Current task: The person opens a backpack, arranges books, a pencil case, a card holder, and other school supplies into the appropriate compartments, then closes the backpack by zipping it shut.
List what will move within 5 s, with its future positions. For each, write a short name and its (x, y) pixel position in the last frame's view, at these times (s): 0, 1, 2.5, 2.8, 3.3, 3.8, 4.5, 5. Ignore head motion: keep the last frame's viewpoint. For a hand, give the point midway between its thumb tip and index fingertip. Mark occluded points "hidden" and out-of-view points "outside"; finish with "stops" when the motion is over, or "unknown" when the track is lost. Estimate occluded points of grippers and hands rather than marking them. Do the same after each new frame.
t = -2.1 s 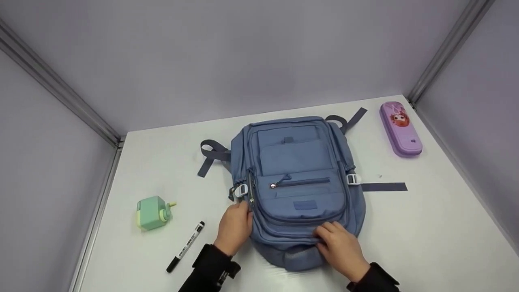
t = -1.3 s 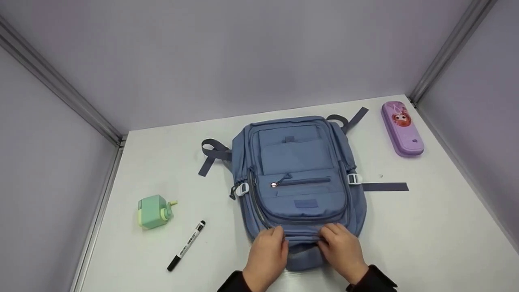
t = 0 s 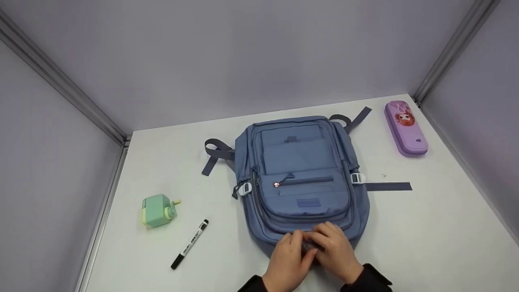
left hand: (312, 242) (287, 238) (281, 238) stops
right hand: (305, 238) (315, 237) (365, 192) (365, 179) (357, 152) (351, 157) (322, 206) (318, 216)

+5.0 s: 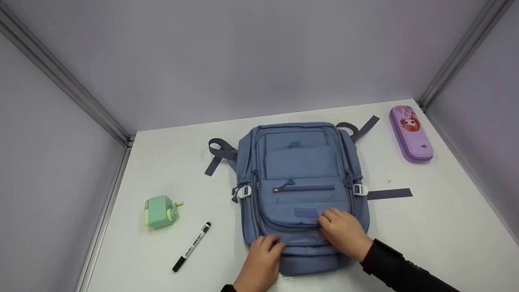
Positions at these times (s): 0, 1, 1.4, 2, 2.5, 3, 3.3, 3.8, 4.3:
green crank pencil sharpener: (161, 212) (161, 212) (163, 209) (177, 205) (286, 210) (297, 183) (297, 179) (299, 186) hidden
left hand: (282, 246) (152, 204) (162, 203) (177, 201) (283, 204) (295, 177) (290, 171) (301, 184) (288, 199)
right hand: (321, 221) (329, 157) (329, 157) (329, 156) (330, 152) (329, 152) (329, 153) (330, 155) (329, 176)

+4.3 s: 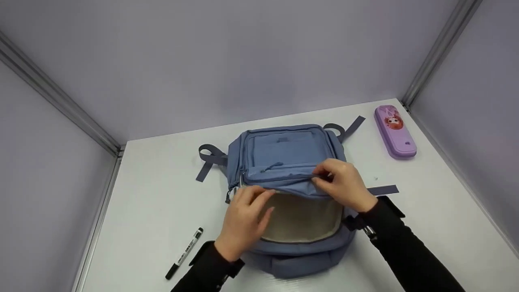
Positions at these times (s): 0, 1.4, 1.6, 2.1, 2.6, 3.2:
purple cartoon pencil case: (395, 131) (395, 131) (395, 131) (395, 131) (396, 136) (400, 141)
left hand: (275, 199) (270, 234) (270, 233) (270, 234) (270, 233) (269, 216)
right hand: (315, 175) (373, 155) (391, 148) (396, 153) (397, 158) (404, 156)

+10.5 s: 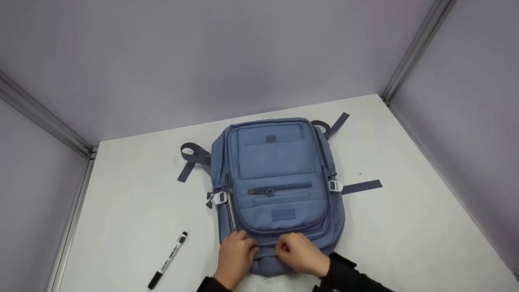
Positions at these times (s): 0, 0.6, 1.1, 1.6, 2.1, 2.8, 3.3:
left hand: (259, 245) (284, 244) (287, 244) (259, 241) (231, 223) (213, 193) (212, 162)
right hand: (277, 249) (287, 241) (295, 241) stops

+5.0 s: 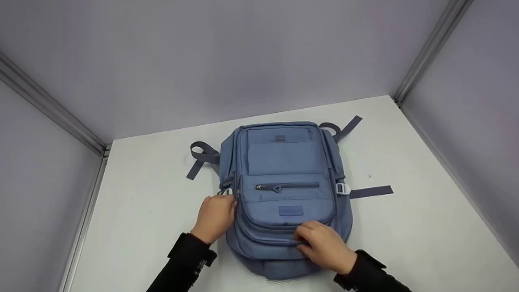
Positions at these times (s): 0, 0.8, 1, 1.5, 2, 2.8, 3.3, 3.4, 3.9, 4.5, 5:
left hand: (235, 203) (256, 239) (273, 243) (297, 246) (284, 243) (261, 222) stops
right hand: (298, 242) (298, 240) (299, 239) (298, 238) (288, 238) (304, 240) (321, 232) (325, 227) (349, 206) (351, 180) (340, 158)

